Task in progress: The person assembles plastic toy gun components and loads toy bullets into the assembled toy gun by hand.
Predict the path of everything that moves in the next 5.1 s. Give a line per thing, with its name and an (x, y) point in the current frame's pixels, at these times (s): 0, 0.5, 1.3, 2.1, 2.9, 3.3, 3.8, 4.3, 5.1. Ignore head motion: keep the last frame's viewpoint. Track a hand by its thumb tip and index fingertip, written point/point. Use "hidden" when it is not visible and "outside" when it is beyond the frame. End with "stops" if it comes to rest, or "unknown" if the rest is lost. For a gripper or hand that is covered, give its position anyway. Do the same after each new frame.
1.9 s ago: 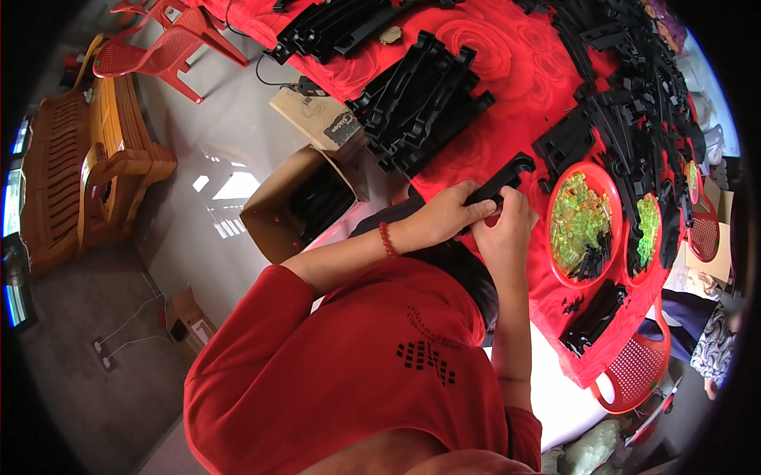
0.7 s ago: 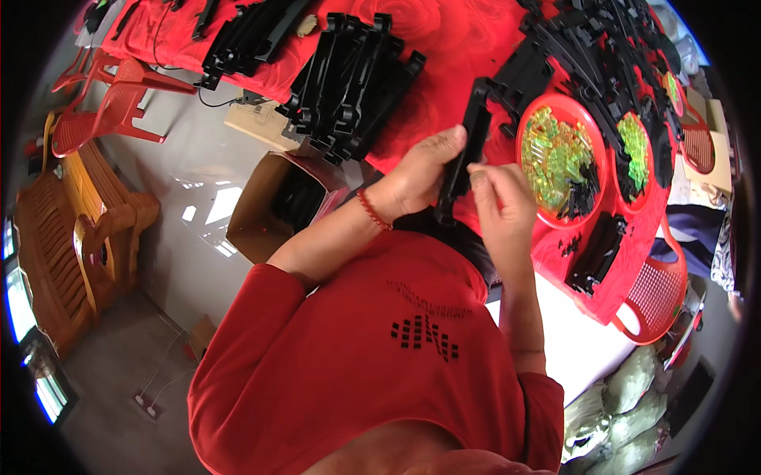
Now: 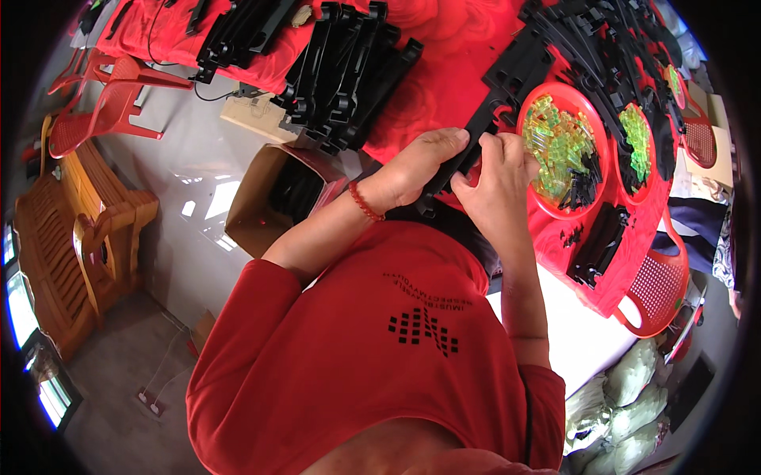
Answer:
long black plastic toy gun part: (464, 152) (464, 156) (462, 160) (446, 133) (307, 66) (310, 67) (314, 67) (315, 71) (319, 62)
left hand: (461, 131)/(476, 148) (466, 138)/(475, 147) (463, 143)/(471, 148) (444, 143)/(441, 145) (323, 33)/(316, 17) (327, 29)/(330, 11) (327, 30)/(331, 14) (343, 34)/(343, 14) (335, 29)/(333, 21)
right hand: (461, 171)/(479, 142) (465, 174)/(482, 152) (459, 178)/(478, 155) (453, 145)/(459, 148) (413, 102)/(413, 110) (412, 102)/(413, 104) (411, 114)/(407, 102) (419, 110)/(416, 99) (362, 96)/(347, 73)

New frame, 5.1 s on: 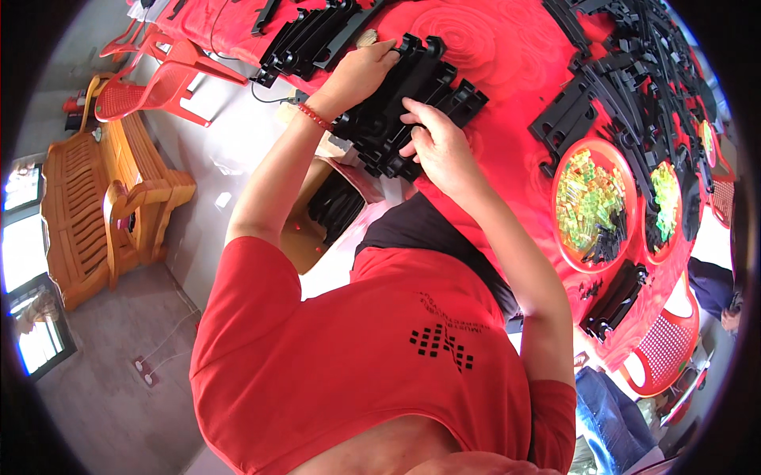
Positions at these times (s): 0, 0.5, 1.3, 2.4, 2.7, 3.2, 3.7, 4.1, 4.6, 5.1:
long black plastic toy gun part: (380, 90) (399, 89) (389, 87) stops
long black plastic toy gun part: hidden hidden hidden (611, 106) (611, 107) (585, 137) (556, 172) (529, 237) (526, 220) (524, 194)
left hand: (397, 59)/(396, 50) (402, 56)/(400, 42) (392, 50)/(383, 32) (606, 102)/(619, 96) (598, 100)/(611, 98) (567, 130)/(597, 135) (527, 158)/(557, 141) (521, 169)/(540, 144) (531, 195)/(542, 219) (520, 175)/(537, 189)
right hand: (416, 130)/(405, 105) (458, 149)/(459, 131) (457, 158)/(455, 139) (475, 174)/(469, 162) (476, 175)/(471, 162) (597, 215)/(591, 198) (574, 230)/(560, 218) (587, 264)/(577, 250) (599, 204)/(603, 195) (579, 193)/(585, 178)

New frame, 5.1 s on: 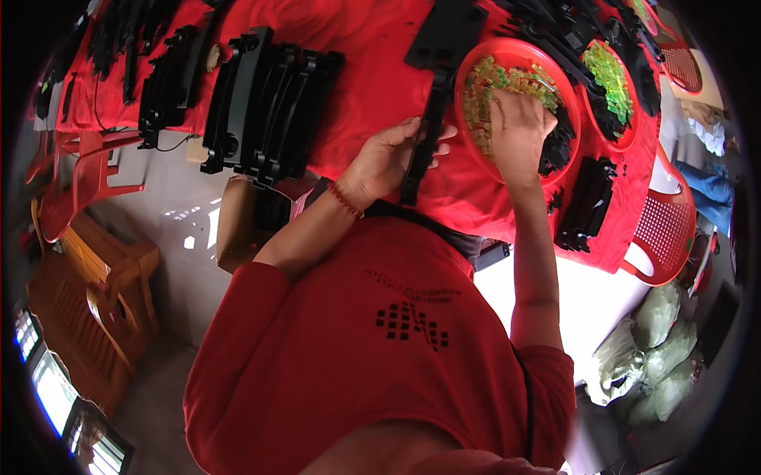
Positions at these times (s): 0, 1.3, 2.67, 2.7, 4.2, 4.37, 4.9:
right hand: (497, 106)/(497, 88) (441, 132)/(443, 122) (430, 135)/(445, 111) (428, 136)/(441, 110) (449, 133)/(434, 124) (454, 131)/(441, 122) (443, 135)/(439, 125)

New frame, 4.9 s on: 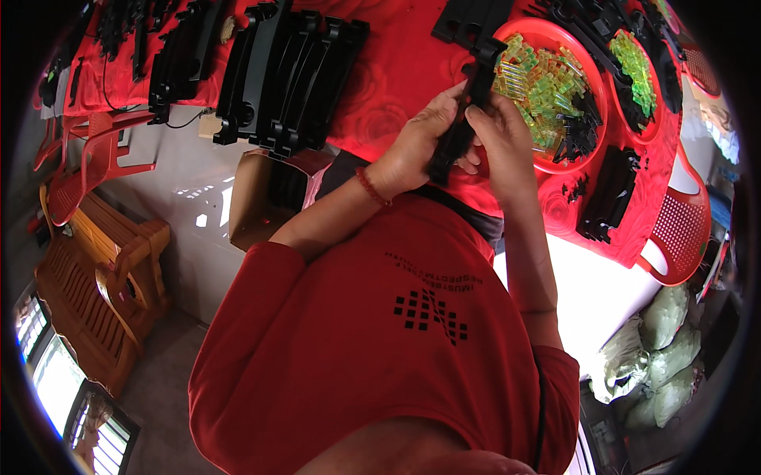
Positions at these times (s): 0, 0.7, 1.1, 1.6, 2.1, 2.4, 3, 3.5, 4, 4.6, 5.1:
long black plastic toy gun part: (466, 112) (467, 114) (469, 116) (461, 113) (458, 114) (450, 99) (449, 107) (448, 107) (449, 106) (449, 103) (460, 100)
small black plastic strip: hidden hidden hidden (562, 151) (561, 149) (547, 135) stops
small black plastic strip: hidden hidden hidden hidden hidden hidden hidden hidden (557, 121) (518, 124) (499, 129)
left hand: (446, 97)/(470, 87) (453, 112)/(467, 89) (451, 105)/(477, 99) (439, 100)/(465, 115) (440, 102)/(461, 111) (467, 129)/(448, 104) (462, 138)/(444, 108) (462, 137)/(443, 109) (461, 139)/(442, 109) (469, 137)/(443, 104) (483, 137)/(467, 99)
right hand: (472, 109)/(467, 100) (458, 118)/(469, 106) (475, 130)/(484, 113) (569, 160)/(576, 156) (571, 150)/(577, 152) (547, 148)/(548, 143) (568, 128)/(564, 112) (563, 120)/(563, 113) (568, 118)/(564, 109) (528, 124)/(520, 111) (485, 153)/(487, 108)

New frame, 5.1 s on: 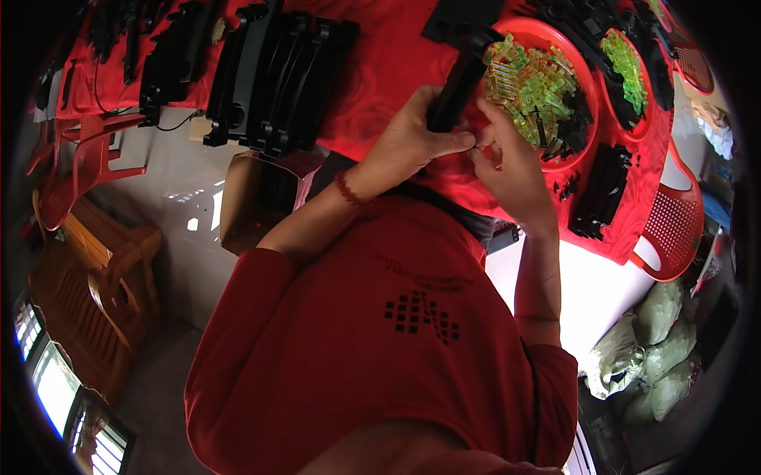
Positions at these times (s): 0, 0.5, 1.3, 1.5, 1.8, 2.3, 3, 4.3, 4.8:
long black plastic toy gun part: (451, 100) (438, 93) (455, 120) (455, 122) (456, 126) (452, 130) (419, 151) (419, 150) (421, 159)
small black plastic strip: (490, 128) (473, 134) (470, 114) (464, 117) (457, 121) hidden hidden hidden hidden
left hand: (474, 136)/(457, 98) (463, 126)/(449, 93) (429, 114)/(461, 117) (429, 117)/(460, 119) (432, 118)/(462, 123) (438, 121)/(458, 139) (409, 173)/(413, 155) (413, 163)/(409, 171) (415, 174)/(411, 153)
right hand: (475, 153)/(478, 107) (472, 143)/(473, 140) (483, 111)/(480, 101) (478, 111)/(476, 106) (472, 112)/(474, 111) (459, 115)/(466, 118) (422, 134)/(431, 138) (446, 137)/(447, 126) (442, 159)/(438, 148)

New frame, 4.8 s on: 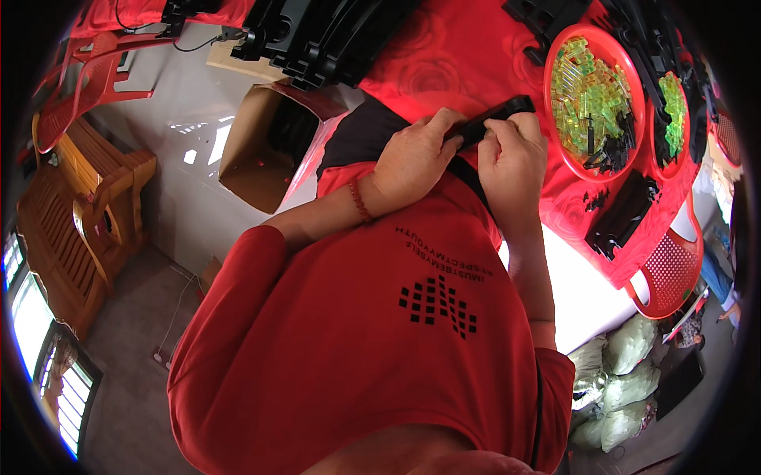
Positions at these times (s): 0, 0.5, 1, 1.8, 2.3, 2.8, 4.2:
long black plastic toy gun part: (468, 129) (472, 126) (478, 119) (486, 128) (488, 129) (492, 130) (507, 67)
left hand: (458, 143)/(459, 121) (463, 133)/(451, 117) (467, 128)/(470, 114) (475, 132)/(480, 130) (481, 136)/(480, 133) (466, 136)/(484, 124) (492, 78)/(494, 68)
right hand: (491, 136)/(490, 123) (487, 135)/(486, 121) (498, 123)/(521, 103) (469, 146)/(506, 130) (475, 145)/(506, 130) (537, 128)/(546, 108) (517, 139)/(517, 115)

